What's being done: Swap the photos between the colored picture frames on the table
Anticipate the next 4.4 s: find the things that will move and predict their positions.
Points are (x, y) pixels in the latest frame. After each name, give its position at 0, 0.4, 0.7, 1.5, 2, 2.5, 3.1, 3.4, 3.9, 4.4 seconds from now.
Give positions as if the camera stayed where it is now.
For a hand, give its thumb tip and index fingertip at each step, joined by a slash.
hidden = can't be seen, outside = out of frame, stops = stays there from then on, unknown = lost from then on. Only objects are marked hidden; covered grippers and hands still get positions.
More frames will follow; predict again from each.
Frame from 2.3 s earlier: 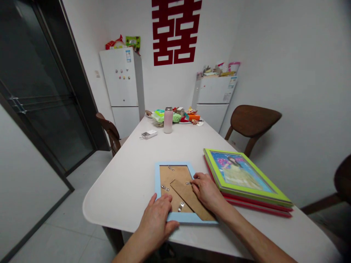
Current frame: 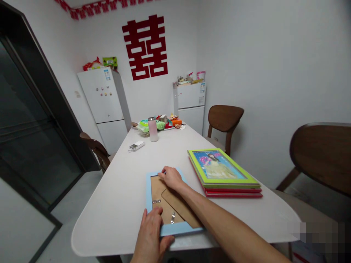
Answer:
light blue picture frame: (169, 199) (163, 183) (204, 152) (221, 160) (216, 160) (196, 150) (188, 153) (166, 155) (159, 156) (159, 156)
brown backing board with stand: (169, 199) (154, 165) (181, 135) hidden hidden hidden hidden hidden hidden hidden
pink portrait photo with cream paper back: hidden (167, 175) (208, 153) (221, 159) (216, 159) (196, 150) (188, 152) (166, 154) (159, 155) (159, 155)
lime green picture frame: (218, 167) (218, 167) (218, 167) (218, 167) (224, 183) (201, 167) (192, 171) (168, 171) (158, 157) (158, 157)
red picture frames: (231, 193) (231, 193) (231, 193) (231, 193) (229, 190) (207, 173) (199, 173) (174, 173) (156, 174) (156, 174)
left hand: (165, 236)/(165, 214) (163, 201)/(161, 204) (208, 178)/(197, 169) (211, 176)/(208, 164) (210, 177)/(201, 170) unknown
right hand: (161, 174)/(162, 174) (180, 177)/(173, 178) (209, 164)/(207, 157) (234, 158)/(230, 152) (238, 165)/(230, 163) (212, 154)/(206, 153) (204, 159)/(197, 157) (180, 160)/(176, 158) (178, 151)/(181, 143) (174, 152)/(174, 130)

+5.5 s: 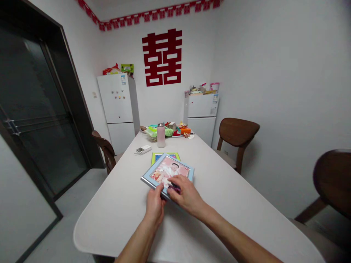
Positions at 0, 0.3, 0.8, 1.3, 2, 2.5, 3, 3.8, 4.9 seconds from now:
light blue picture frame: (169, 175) (184, 200) (183, 222) (182, 212) (180, 211) (180, 210) (180, 211) stops
brown backing board with stand: hidden (181, 200) (183, 222) (182, 212) (180, 211) (180, 210) (181, 212) (181, 211) (137, 211)
pink portrait photo with cream paper back: (169, 174) hidden hidden hidden hidden hidden hidden hidden (183, 213)
left hand: (165, 181)/(167, 180) (177, 235)/(181, 207) (201, 261)/(204, 246) (206, 256)/(206, 235) (175, 252)/(163, 211) (177, 254)/(164, 212) (177, 256)/(164, 213) (177, 255)/(164, 213) (125, 211)/(124, 208)
right hand: (170, 188)/(168, 180) (206, 181)/(199, 169) (199, 211)/(196, 196) (199, 206)/(193, 196) (174, 209)/(171, 207) (165, 206)/(164, 209) (173, 187)/(171, 186) (183, 226)/(178, 213) (198, 205)/(197, 193)

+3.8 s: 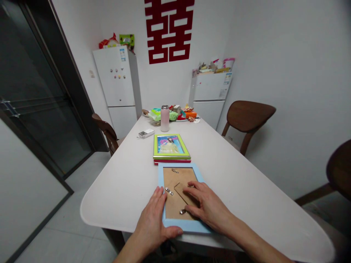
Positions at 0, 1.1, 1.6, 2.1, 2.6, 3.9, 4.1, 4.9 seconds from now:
light blue picture frame: (184, 193) (185, 194) (189, 195) (192, 195) (191, 197) stops
brown backing board with stand: (184, 193) (139, 192) (137, 193) (134, 194) stops
pink portrait photo with cream paper back: hidden (185, 194) (188, 193) (167, 183) (157, 192) (189, 189) (195, 192) (189, 193)
left hand: (179, 232)/(167, 194) (127, 192)/(127, 189) (144, 195)/(140, 179) (166, 198)/(165, 177) (145, 207)/(141, 195) (167, 193)/(161, 179) (175, 209)/(171, 190) (177, 220)/(179, 204)
right hand: (186, 207)/(181, 195) (202, 187)/(200, 176) (204, 183)/(202, 169) (206, 182)/(206, 168) (206, 185)/(205, 175) (198, 180)/(193, 169) (202, 182)/(196, 170) (194, 184)/(192, 173)

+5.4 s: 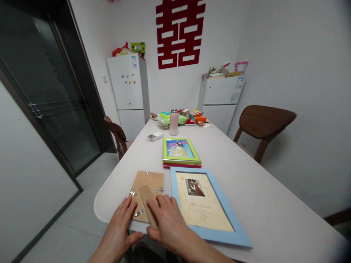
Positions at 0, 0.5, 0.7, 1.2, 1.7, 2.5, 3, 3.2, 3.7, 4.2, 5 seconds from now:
light blue picture frame: (201, 200) (201, 200) (201, 200) (201, 200) (207, 197) (205, 201) (202, 198) (202, 199) (201, 198) (204, 203) (203, 200)
brown backing board with stand: (147, 196) (180, 193) (199, 197) (200, 198) (201, 199) (201, 201) (200, 198) (201, 199) (200, 200) (202, 202) (202, 198)
left hand: (138, 228)/(136, 203) (175, 221)/(171, 192) (196, 227)/(188, 196) (197, 224)/(192, 203) (194, 223)/(191, 203) (191, 222)/(188, 204) (186, 217)/(188, 204) (186, 218)/(187, 205) (187, 219)/(188, 208) (186, 223)/(191, 221) (188, 223)/(191, 224)
right hand: (151, 229)/(148, 203) (200, 217)/(189, 197) (221, 221)/(208, 203) (222, 225)/(208, 207) (216, 196)/(209, 190) (213, 199)/(203, 192) (189, 203)/(179, 200) (191, 195)/(182, 192) (189, 173)/(190, 176) (190, 175)/(190, 177) (216, 239)/(202, 221)

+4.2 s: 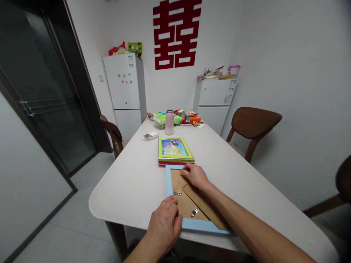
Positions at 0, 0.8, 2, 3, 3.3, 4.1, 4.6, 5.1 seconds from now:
light blue picture frame: (194, 196) (192, 193) (215, 178) (240, 180) stops
pink portrait photo with cream paper back: hidden hidden (214, 176) (242, 179) (238, 179) stops
lime green picture frame: (174, 148) (174, 148) (174, 148) (174, 148) (175, 146) (203, 178) (191, 192) (187, 191)
left hand: (178, 216)/(183, 214) (180, 216)/(182, 216) (214, 183)/(196, 167) (188, 172)/(181, 164) (172, 164)/(172, 163) (196, 210)/(194, 188) (197, 228)/(207, 215) (201, 229)/(203, 214)
right hand: (183, 172)/(183, 174) (205, 229)/(193, 214) (232, 184)/(227, 174) (210, 165)/(206, 158) (182, 162)/(179, 155) (217, 172)/(206, 159) (209, 194)/(205, 179) (205, 193)/(203, 191)

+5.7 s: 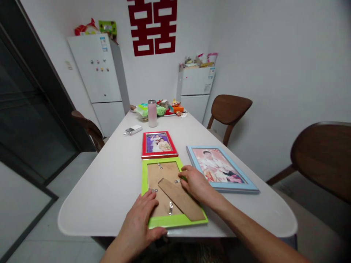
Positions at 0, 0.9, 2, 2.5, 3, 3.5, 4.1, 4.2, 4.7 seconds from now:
lime green picture frame: (169, 188) (165, 189) (167, 191) (167, 190) (171, 197) (170, 190) stops
brown backing board with stand: (169, 188) (165, 190) (164, 192) (165, 192) (161, 187) (123, 192) (121, 193) (112, 195) (112, 195)
yellow dress photo with cream paper back: hidden hidden hidden hidden hidden (166, 193) (167, 190) (164, 190) (136, 188)
left hand: (165, 231)/(161, 205) (163, 236)/(160, 209) (163, 237)/(158, 220) (163, 237)/(158, 219) (151, 202)/(147, 186) (112, 192)/(109, 182) (119, 192)/(116, 178) (140, 196)/(137, 178) (162, 202)/(168, 186)
right hand: (182, 179)/(177, 179) (152, 187)/(151, 190) (172, 206)/(163, 203) (168, 207)/(165, 200) (170, 195)/(165, 186) (183, 186)/(182, 177) (186, 178)/(186, 163) (184, 179)/(186, 162) (180, 175)/(184, 161)

